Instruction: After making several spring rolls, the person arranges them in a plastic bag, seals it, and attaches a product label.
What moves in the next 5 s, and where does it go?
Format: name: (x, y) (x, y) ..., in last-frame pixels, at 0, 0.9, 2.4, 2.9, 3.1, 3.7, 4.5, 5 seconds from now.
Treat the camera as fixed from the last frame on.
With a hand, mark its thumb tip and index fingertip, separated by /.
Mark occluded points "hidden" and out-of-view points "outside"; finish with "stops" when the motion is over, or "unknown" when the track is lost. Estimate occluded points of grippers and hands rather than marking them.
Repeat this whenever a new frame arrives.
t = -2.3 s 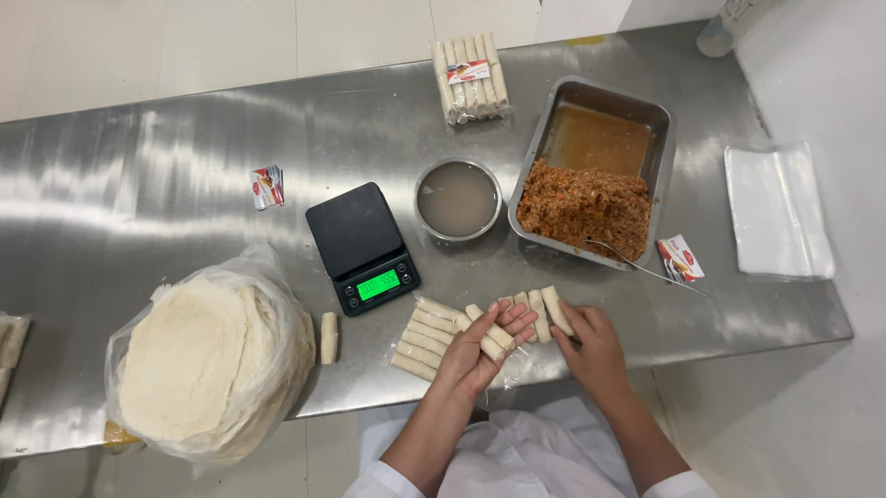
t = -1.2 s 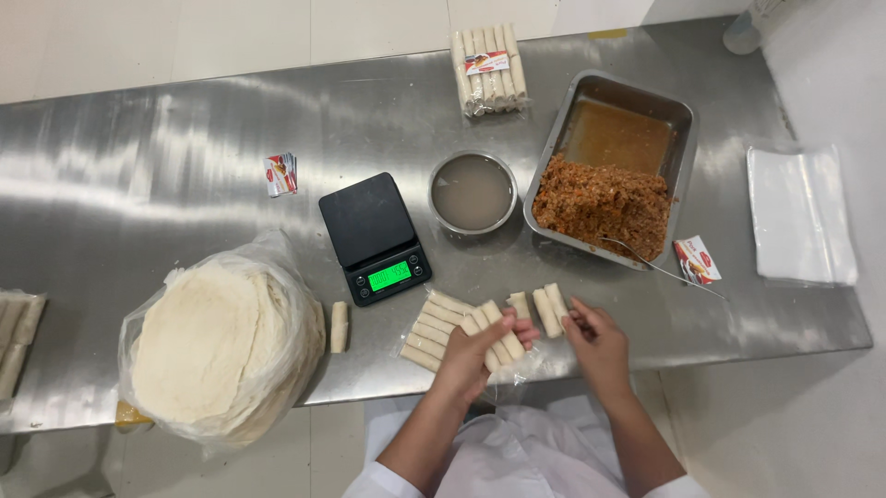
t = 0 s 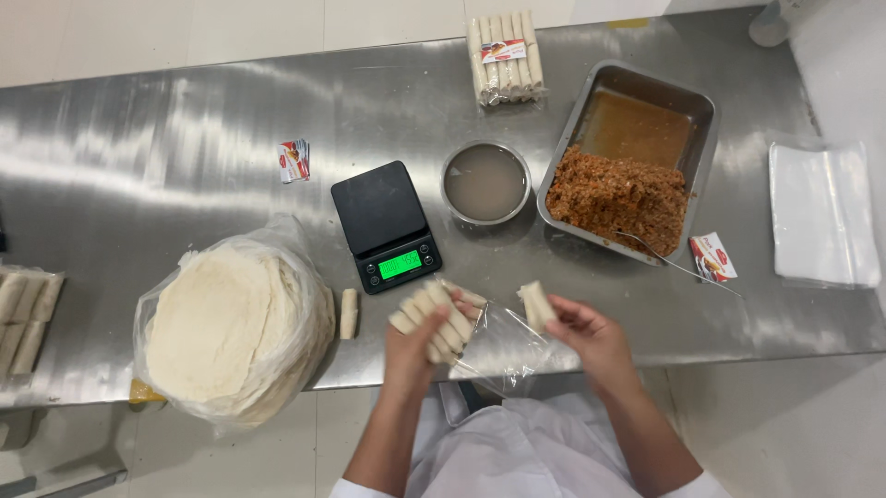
bunch of spring rolls: (432, 321) (492, 384) (554, 366) (587, 351) (617, 348) (536, 358) (497, 366) (506, 347)
left hand: (457, 305)/(449, 296) (507, 391)/(500, 396) (457, 340)/(459, 305) (456, 348)/(460, 305) (537, 387)/(514, 329) (490, 347)/(496, 314) (445, 334)/(439, 295) (447, 332)/(441, 294)
right hand: (547, 326)/(550, 303) (524, 387)/(522, 356) (568, 401)/(572, 351) (598, 385)/(611, 337) (618, 384)/(651, 346) (547, 395)/(555, 345) (516, 393)/(523, 338) (517, 377)/(529, 328)

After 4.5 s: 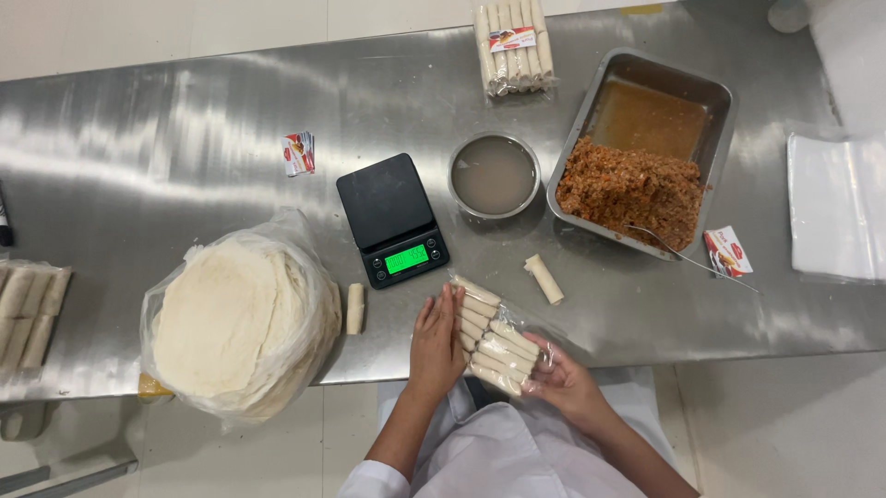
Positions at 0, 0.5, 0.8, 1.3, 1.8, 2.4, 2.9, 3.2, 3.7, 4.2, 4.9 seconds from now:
clear plastic bag of spring rolls: (491, 336) (493, 329) (485, 324) (479, 322) (495, 304) (495, 300) (497, 301) (492, 304) (495, 303) (497, 299) (493, 315)
bunch of spring rolls: (504, 358) (514, 339) (506, 334) hidden hidden hidden hidden hidden hidden hidden hidden
single spring roll: (544, 279) (544, 279) (544, 279) (544, 279) (548, 285) (570, 372) (507, 370) (487, 347) hidden hidden hidden
left hand: (452, 325)/(446, 286) (454, 323)/(447, 285) (478, 332)/(477, 295) (503, 352)/(512, 319) (513, 348)/(533, 320) (524, 381)/(501, 360) (516, 380)/(512, 381) (512, 382)/(511, 380) (476, 324)/(466, 296) (482, 329)/(488, 303) (516, 358)/(519, 318)
right hand: (523, 386)/(531, 330) (525, 369)/(537, 320) (514, 370)/(527, 314) (525, 362)/(531, 322) (530, 278)/(544, 263) (586, 393)/(588, 371) (533, 396)/(521, 375) (512, 366)/(511, 360) (520, 356)/(505, 343) (525, 348)/(508, 337) (572, 350)/(570, 319)

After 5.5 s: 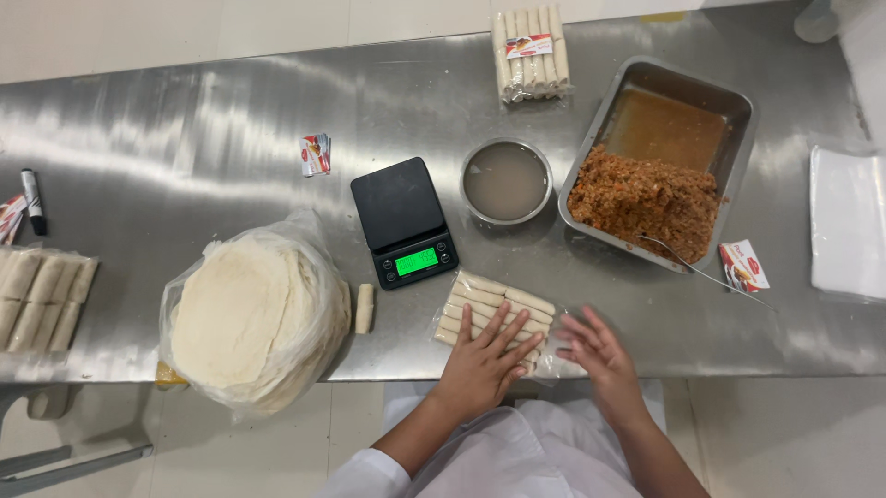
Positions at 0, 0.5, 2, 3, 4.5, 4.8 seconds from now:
red and white product label: hidden hidden hidden (740, 262) (561, 328) (568, 332)
left hand: (528, 371)/(546, 336) (532, 361)/(537, 318) (508, 354)/(504, 315) (500, 332)/(507, 313) (524, 346)/(521, 332) (486, 330)/(481, 301)
right hand: (572, 345)/(577, 308) (559, 389)/(562, 348) (542, 326)/(547, 336) (750, 274)/(763, 269) (576, 330)/(574, 327) (579, 328)/(580, 330)

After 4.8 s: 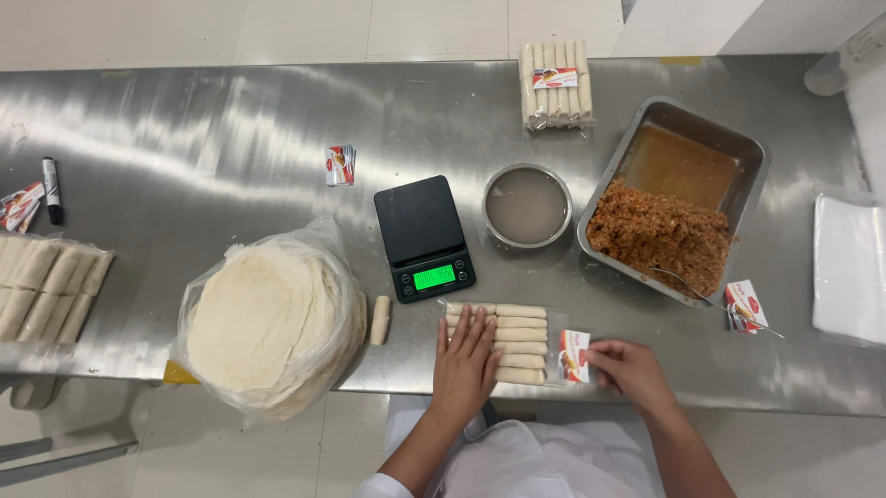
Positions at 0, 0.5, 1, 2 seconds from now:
clear plastic bag of spring rolls: (500, 344) (497, 344) (499, 341) (520, 354)
red and white product label: (574, 356) (528, 348) (508, 343) hidden
left hand: (499, 350)/(495, 321) (496, 352)/(495, 323) (487, 345)/(491, 315) (539, 387)/(551, 362)
right hand: (587, 352)/(587, 354) (538, 344)/(540, 346) (522, 341)/(522, 340) (556, 409)/(551, 417)

